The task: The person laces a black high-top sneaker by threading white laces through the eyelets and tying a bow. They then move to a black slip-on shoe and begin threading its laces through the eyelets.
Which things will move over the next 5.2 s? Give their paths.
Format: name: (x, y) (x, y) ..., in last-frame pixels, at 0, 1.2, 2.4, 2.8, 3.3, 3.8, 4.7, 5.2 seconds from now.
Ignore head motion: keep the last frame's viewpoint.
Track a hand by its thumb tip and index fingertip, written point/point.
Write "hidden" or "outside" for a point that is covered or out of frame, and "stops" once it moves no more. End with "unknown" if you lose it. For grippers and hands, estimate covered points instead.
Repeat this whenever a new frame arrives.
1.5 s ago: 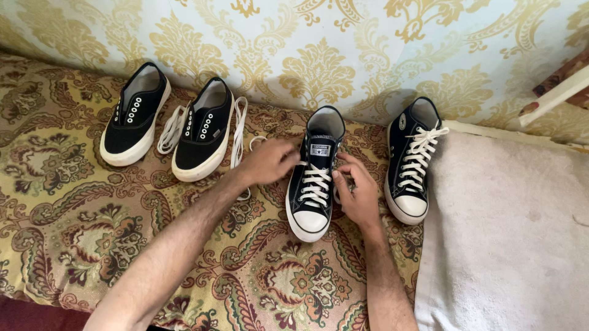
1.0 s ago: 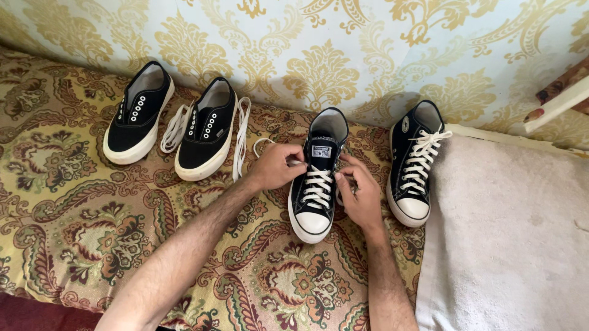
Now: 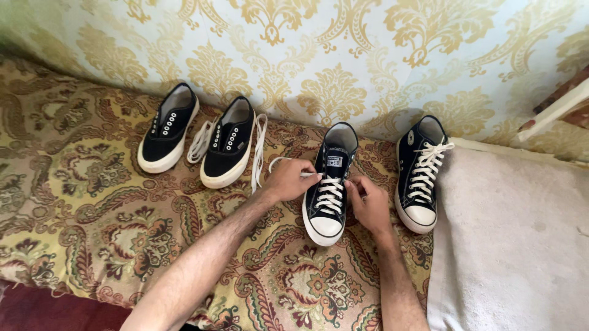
black high-top sneaker: (330, 188) (335, 177) (339, 179) (339, 179) (339, 179) (339, 179) (336, 191) (335, 192)
white shoelace of the high-top sneaker: (330, 188) (350, 198) (400, 233) (388, 222) (375, 204) (373, 231) (333, 180) (326, 184)
left hand: (320, 178)/(315, 175) (323, 243)/(322, 222) (471, 268)/(474, 282) (467, 269)/(470, 285) (467, 263)/(456, 277) (374, 216)/(364, 216) (326, 168)/(319, 152) (321, 169)/(321, 154)
right hand: (347, 183)/(350, 182) (404, 236)/(401, 244) outside (536, 318)/(533, 307) (502, 263)/(506, 237) (422, 199)/(417, 195) (337, 151)/(339, 150) (329, 166)/(333, 164)

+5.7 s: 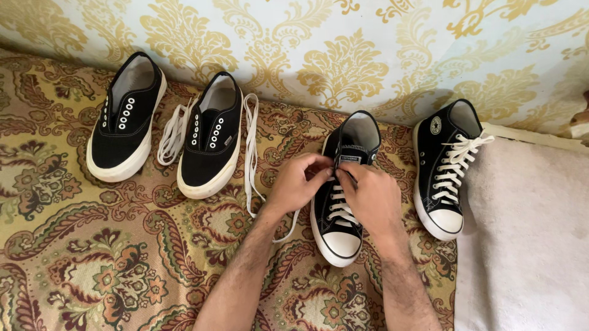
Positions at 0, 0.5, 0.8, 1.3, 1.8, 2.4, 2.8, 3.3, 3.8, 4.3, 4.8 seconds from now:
white shoelace of the high-top sneaker: (339, 195) (338, 184) (335, 178) (331, 173) (333, 177) (334, 177) (331, 176) (329, 177) (330, 177) (332, 183) (327, 186)
left hand: (329, 171)/(330, 163) (314, 156)/(316, 155) (297, 148)/(303, 148) (249, 129)/(255, 127) (314, 167)/(312, 158) (314, 167)/(305, 165) (296, 145)/(283, 147) (271, 132)/(264, 136) (266, 129)/(261, 135) (305, 154)/(296, 147) (311, 167)/(303, 162)
right hand: (340, 173)/(342, 166) (349, 182)/(355, 180) (355, 182)/(361, 183) (352, 184)/(358, 183) (354, 184)/(352, 177) (354, 181)/(354, 177) (350, 184)/(348, 169) (354, 187)/(350, 169) (355, 184)/(351, 169) (345, 146)/(342, 135) (338, 161)/(343, 157)

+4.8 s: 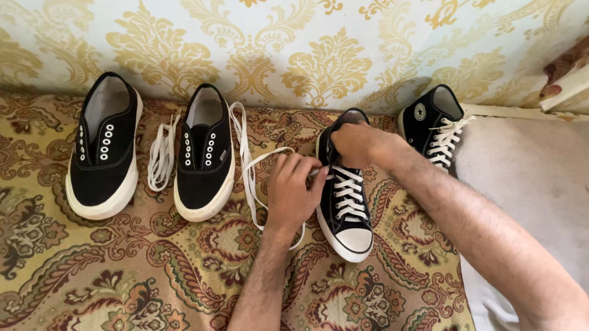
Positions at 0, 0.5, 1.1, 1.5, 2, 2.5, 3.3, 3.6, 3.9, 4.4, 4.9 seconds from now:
black high-top sneaker: (345, 188) (346, 190) (347, 191) (348, 192) (348, 192) (348, 192) (348, 191) (347, 191) (351, 192) (362, 215) (362, 215)
white shoelace of the high-top sneaker: (344, 186) (345, 188) (347, 189) (347, 190) (348, 191) (350, 191) (349, 189) (348, 188) (351, 189) (353, 194) (338, 221)
left hand: (326, 170)/(317, 166) (332, 178)/(315, 169) (332, 165)/(325, 173) (331, 172)/(329, 169) (333, 172)/(329, 171) (337, 174)/(333, 169) (336, 172)/(329, 166) (332, 179)/(320, 172) (329, 175)/(324, 172) (335, 183)/(323, 186) (322, 233)/(317, 242)
right hand: (345, 160)/(348, 156) (356, 160)/(350, 154) (354, 164)/(351, 163) (356, 169)/(353, 163) (353, 167)/(347, 161) (359, 168)/(355, 172) (356, 165)/(351, 166) (359, 153)/(349, 148) (358, 149)/(348, 144) (366, 155)/(350, 141) (344, 239)/(327, 212)

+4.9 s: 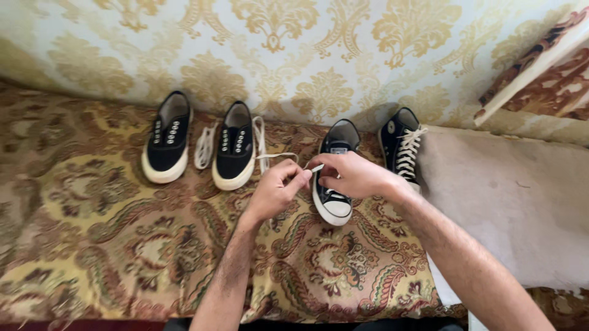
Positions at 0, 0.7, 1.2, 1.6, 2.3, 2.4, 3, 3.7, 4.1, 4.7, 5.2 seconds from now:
black high-top sneaker: (335, 188) (335, 188) (335, 188) (335, 188) (342, 180) (342, 180) (345, 179) (346, 175) (344, 169) stops
white shoelace of the high-top sneaker: (318, 170) (299, 187) (323, 176) (344, 171) (343, 177) (343, 178) (346, 182) (348, 168) (349, 166) stops
left hand: (307, 175)/(305, 185) (265, 200)/(258, 204) (294, 182)/(288, 173) (327, 160)/(325, 156) (345, 157)/(345, 154) (346, 157)/(346, 153) (350, 160)/(349, 156) (357, 159)/(354, 152) (351, 156)/(352, 152) (343, 148)/(342, 144) (350, 158)/(348, 153)
right hand: (321, 182)/(311, 166) (279, 222)/(263, 183) (297, 205)/(282, 171) (354, 158)/(348, 150) (352, 162)/(357, 165) (353, 163)/(357, 166) (357, 166)/(353, 169) (361, 166)/(359, 168) (367, 163)/(363, 163) (400, 148)/(397, 147) (416, 145)/(415, 146)

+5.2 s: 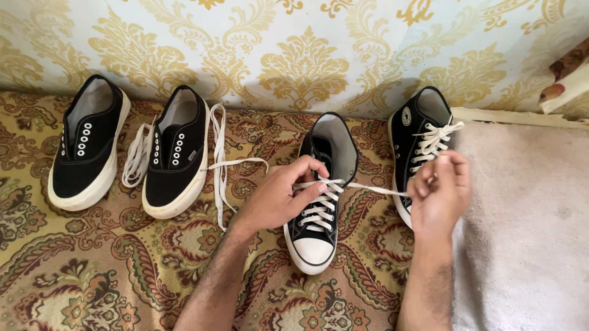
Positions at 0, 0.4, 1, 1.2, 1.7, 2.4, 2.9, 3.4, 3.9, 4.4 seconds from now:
left hand: (322, 188)/(322, 177) (320, 183)/(322, 171) (318, 181)/(320, 169) (320, 184)/(323, 171) (319, 183)/(321, 172) (324, 181)/(324, 173) (335, 157)/(344, 153) (325, 162)/(321, 157) (337, 174)/(334, 164) (341, 176)/(330, 155)
right hand: (439, 157)/(436, 159) (353, 188)/(350, 181) (364, 184)/(369, 176) (372, 179)/(377, 170) (348, 187)/(344, 192) (374, 175)/(372, 169) (389, 168)/(387, 158) (369, 183)/(366, 174) (346, 191)/(348, 184) (352, 186)/(352, 179)

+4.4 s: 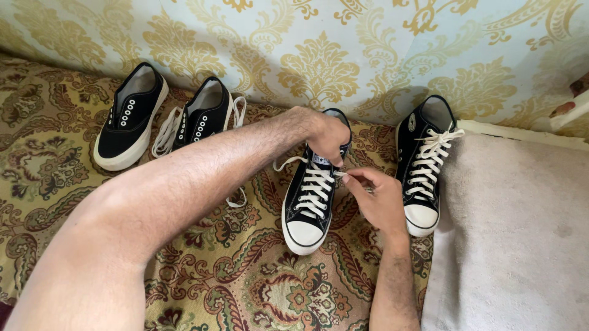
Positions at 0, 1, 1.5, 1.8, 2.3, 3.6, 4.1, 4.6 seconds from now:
black high-top sneaker: (313, 187) (314, 184) (313, 184) (312, 184) (312, 184) (313, 207) stops
white shoelace of the high-top sneaker: (318, 183) (320, 177) (320, 176) (318, 177) (318, 177) (321, 200) (416, 248) (437, 285)
left hand: (338, 169)/(331, 151) (333, 155)/(335, 146) (318, 163)/(330, 147) (311, 154)/(331, 149) (329, 157)/(328, 144) (356, 192)/(374, 173) (418, 268)/(431, 247) (431, 289)/(425, 268)
right hand: (346, 179)/(347, 173) (360, 171)/(359, 175) (369, 170)/(367, 171) (371, 168)/(370, 168) (373, 170)/(374, 179) (397, 215)/(402, 220) (450, 276)/(443, 280) (455, 311)/(452, 317)

